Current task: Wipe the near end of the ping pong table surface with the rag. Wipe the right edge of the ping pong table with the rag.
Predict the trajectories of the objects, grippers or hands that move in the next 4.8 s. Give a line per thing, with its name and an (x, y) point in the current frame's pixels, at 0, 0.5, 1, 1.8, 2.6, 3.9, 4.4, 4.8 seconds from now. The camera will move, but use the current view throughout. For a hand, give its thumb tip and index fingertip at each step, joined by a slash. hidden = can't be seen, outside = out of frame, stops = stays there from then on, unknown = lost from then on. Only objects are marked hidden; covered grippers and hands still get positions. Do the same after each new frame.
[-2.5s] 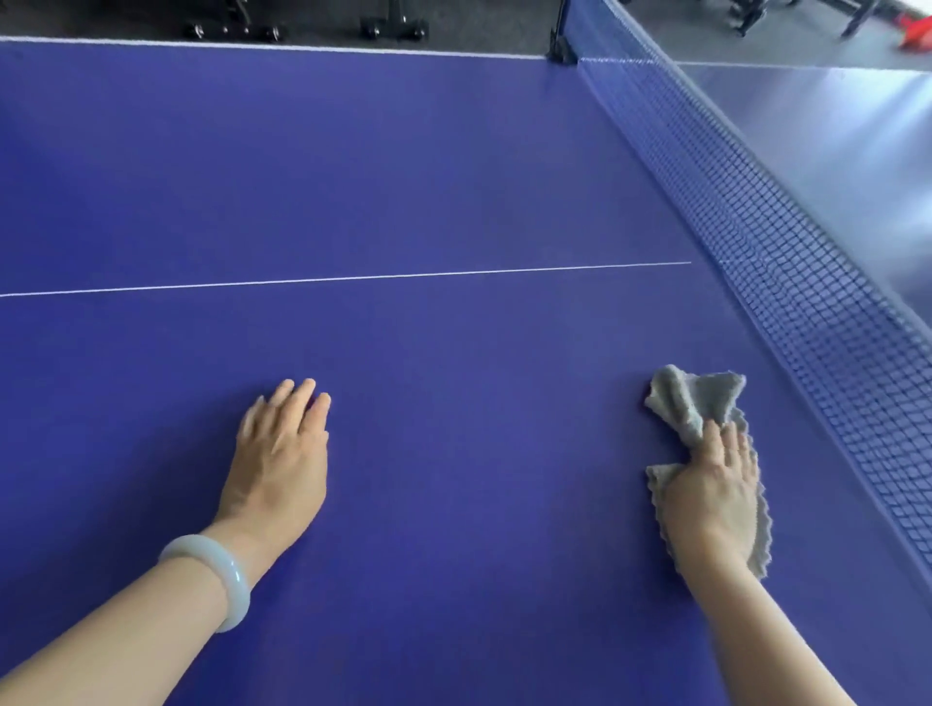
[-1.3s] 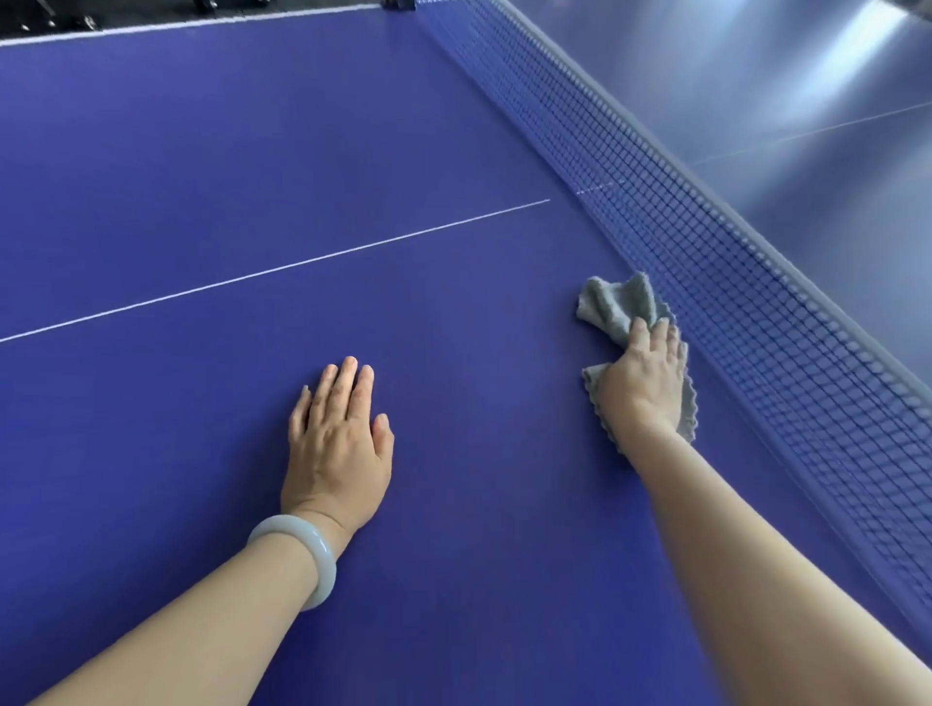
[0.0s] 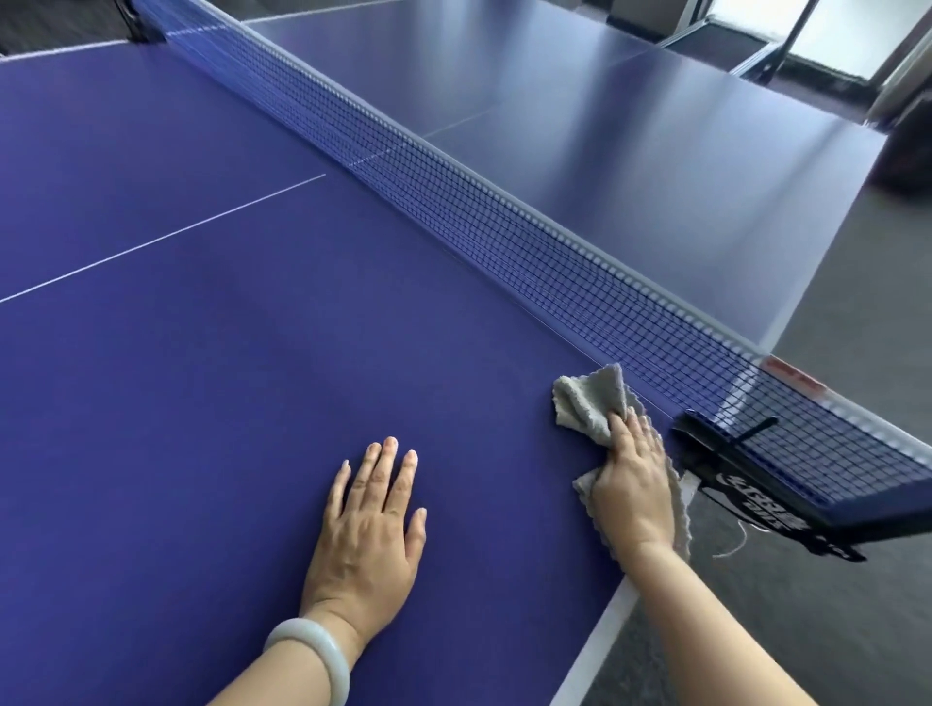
gray cleaning rag: (604, 419) (597, 415) (491, 427) (533, 436) (386, 577) hidden hidden hidden
left hand: (418, 510)/(403, 467) (426, 492)/(405, 467) (377, 506)/(367, 492) (250, 605)/(238, 549) (243, 609)/(235, 555) unknown
right hand: (621, 452)/(621, 407) (629, 442)/(611, 398) (526, 444)/(499, 405) (562, 461)/(542, 422) (418, 590)/(382, 561) unknown

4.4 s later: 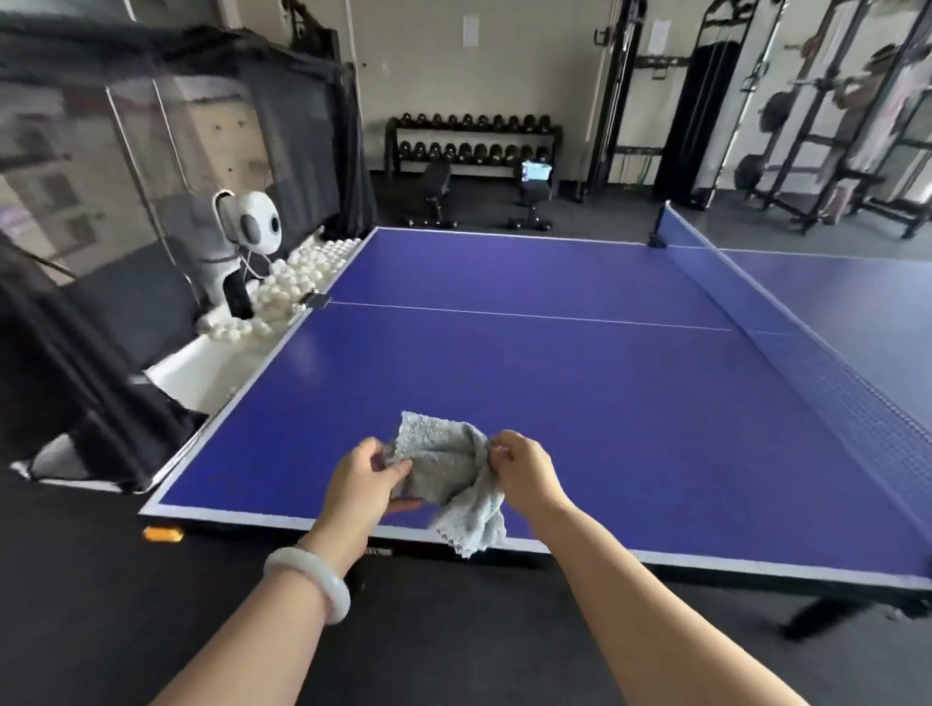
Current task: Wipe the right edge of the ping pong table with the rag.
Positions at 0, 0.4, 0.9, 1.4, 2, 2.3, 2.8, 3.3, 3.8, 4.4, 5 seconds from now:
gray cleaning rag: (449, 477) (304, 557) (181, 547) (184, 482) (264, 452) (246, 474) (161, 532) (94, 564) (178, 518) (178, 524) (199, 532)
left hand: (405, 463)/(401, 464) (321, 476)/(316, 478) (47, 541)/(77, 506) (138, 446)/(167, 453) (226, 435)/(244, 411) (215, 441)/(241, 437) (192, 455)/(176, 463) (120, 530)/(123, 560) (277, 495)/(307, 483) (283, 496)/(309, 489) (282, 497)/(308, 490)
right hand: (500, 455)/(485, 460) (302, 507)/(315, 500) (280, 459)/(277, 487) (258, 418)/(232, 447) (313, 462)/(325, 444) (275, 518)/(289, 493) (195, 575)/(173, 601) (141, 539)/(166, 550) (185, 539)/(189, 524) (182, 543)/(221, 535) (185, 531)/(223, 542)

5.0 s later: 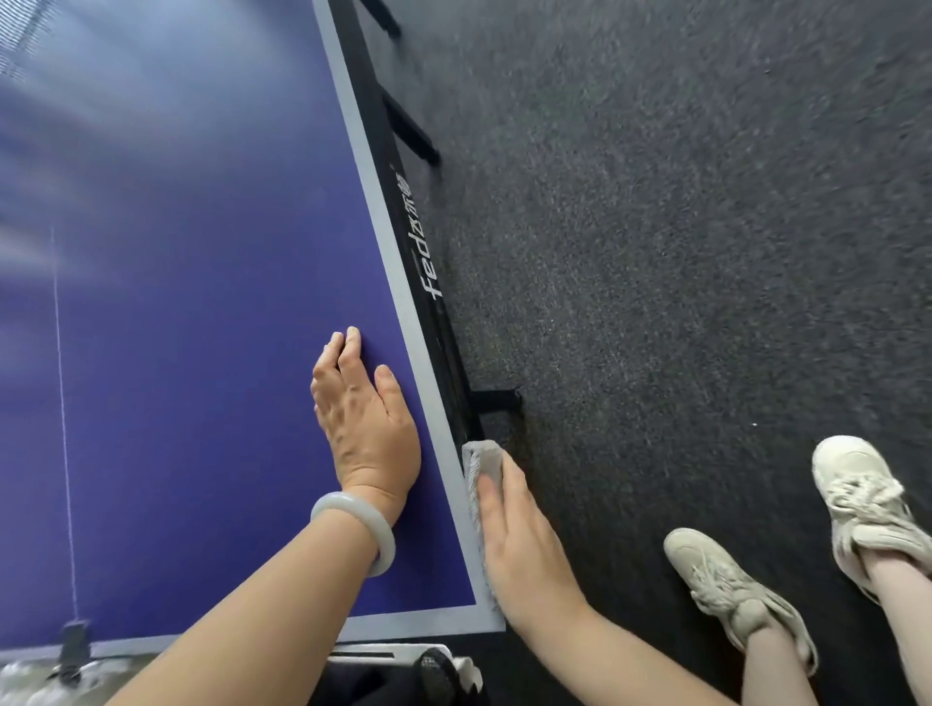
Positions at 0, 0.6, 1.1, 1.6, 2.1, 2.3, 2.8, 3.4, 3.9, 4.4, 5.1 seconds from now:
gray cleaning rag: (479, 473) (454, 414) (410, 257) (389, 174) (390, 170) (390, 172) (378, 150) (374, 155) (386, 189) (378, 168) (364, 96)
left hand: (375, 369)/(350, 332) (378, 371)/(350, 334) (377, 371)/(349, 333) (378, 366)/(351, 330) (390, 374)/(370, 353) (353, 310)/(336, 289) (318, 153)/(298, 115) (318, 154)/(299, 117) (316, 156)/(297, 119) (320, 157)/(301, 122) (320, 149)/(305, 124)
right hand: (480, 480)/(484, 440) (430, 435)/(472, 376) (385, 270)/(431, 251) (363, 180)/(408, 185) (364, 181)/(397, 176) (364, 183)/(392, 175) (357, 161)/(388, 131) (356, 165)/(383, 128) (367, 197)/(396, 162) (355, 173)/(390, 146) (330, 99)/(368, 87)

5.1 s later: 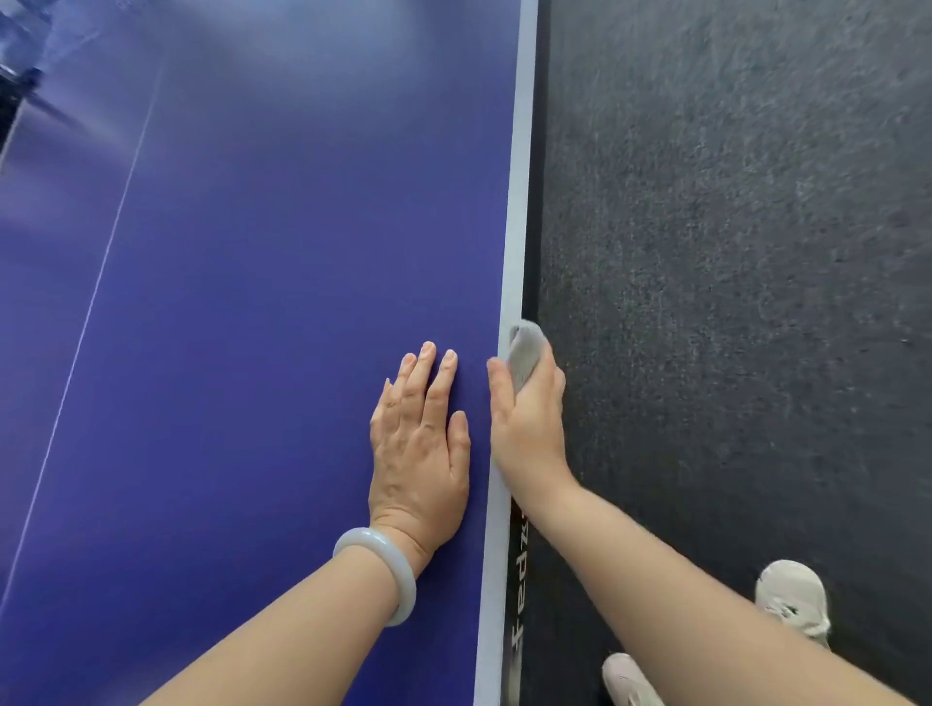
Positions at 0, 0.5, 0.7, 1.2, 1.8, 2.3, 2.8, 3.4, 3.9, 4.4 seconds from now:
gray cleaning rag: (524, 354) (533, 234) (532, 233) (522, 232) (531, 163) (532, 81) (528, 75) (537, 45) outside outside
left hand: (456, 412)/(446, 354) (456, 416)/(445, 361) (456, 395)/(448, 361) (479, 139)/(475, 94) (497, 24)/outside (500, 23)/outside (499, 26)/outside (504, 18)/outside (505, 13)/outside outside
right hand: (489, 357)/(529, 329) (488, 233)/(523, 232) (490, 230)/(522, 221) (519, 225)/(540, 205) (539, 171)/(548, 131) (541, 86)/(553, 52) (540, 82)/(549, 47) (545, 30)/(555, 19) outside outside

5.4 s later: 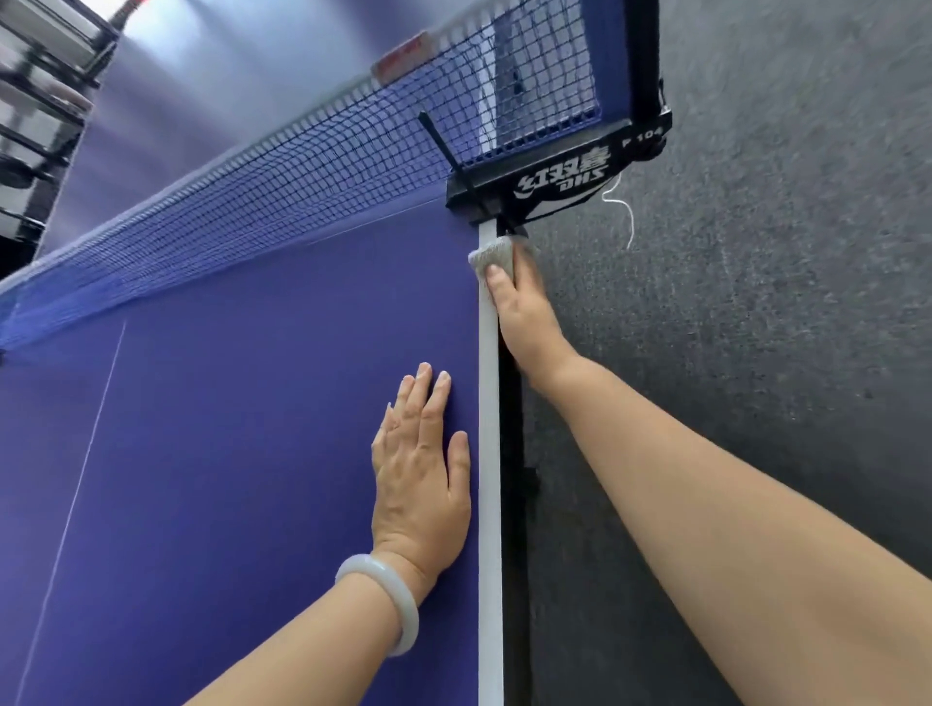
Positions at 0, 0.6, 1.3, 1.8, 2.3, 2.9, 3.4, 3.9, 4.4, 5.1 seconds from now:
gray cleaning rag: (495, 259) (493, 271) (494, 403) (502, 545) (501, 565) (499, 548) (507, 664) outside outside outside
left hand: (457, 432)/(442, 373) (456, 434)/(443, 376) (455, 432)/(441, 374) (450, 432)/(442, 376) (440, 426)/(439, 373) outside/(404, 664) outside/(402, 684) outside/(398, 687) outside/(403, 685) outside
right hand: (491, 268)/(511, 239) (481, 284)/(508, 272) (478, 414)/(518, 362) (489, 566)/(527, 495) (479, 588)/(524, 515) (482, 574)/(521, 511) (492, 698)/(530, 613) outside/(532, 697) outside outside

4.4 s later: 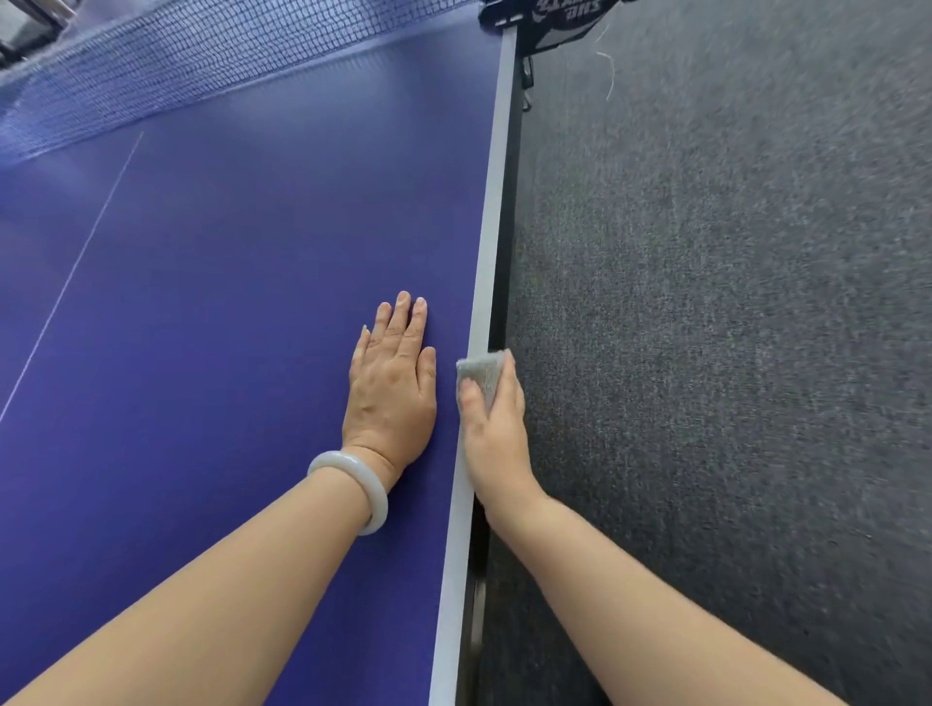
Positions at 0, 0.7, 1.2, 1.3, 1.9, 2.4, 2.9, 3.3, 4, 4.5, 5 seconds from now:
gray cleaning rag: (482, 376) (480, 412) (472, 513) (458, 633) outside outside outside outside outside outside outside
left hand: (423, 347)/(415, 297) (406, 562)/(401, 484) (407, 561)/(404, 483) (407, 561)/(403, 483) (406, 557)/(404, 482) (405, 553)/(406, 482) (411, 547)/(405, 490) outside/(388, 673) outside outside outside
right hand: (463, 382)/(505, 350) (464, 424)/(504, 382) (455, 531)/(494, 467) (440, 659)/(496, 580) outside outside outside outside outside outside outside

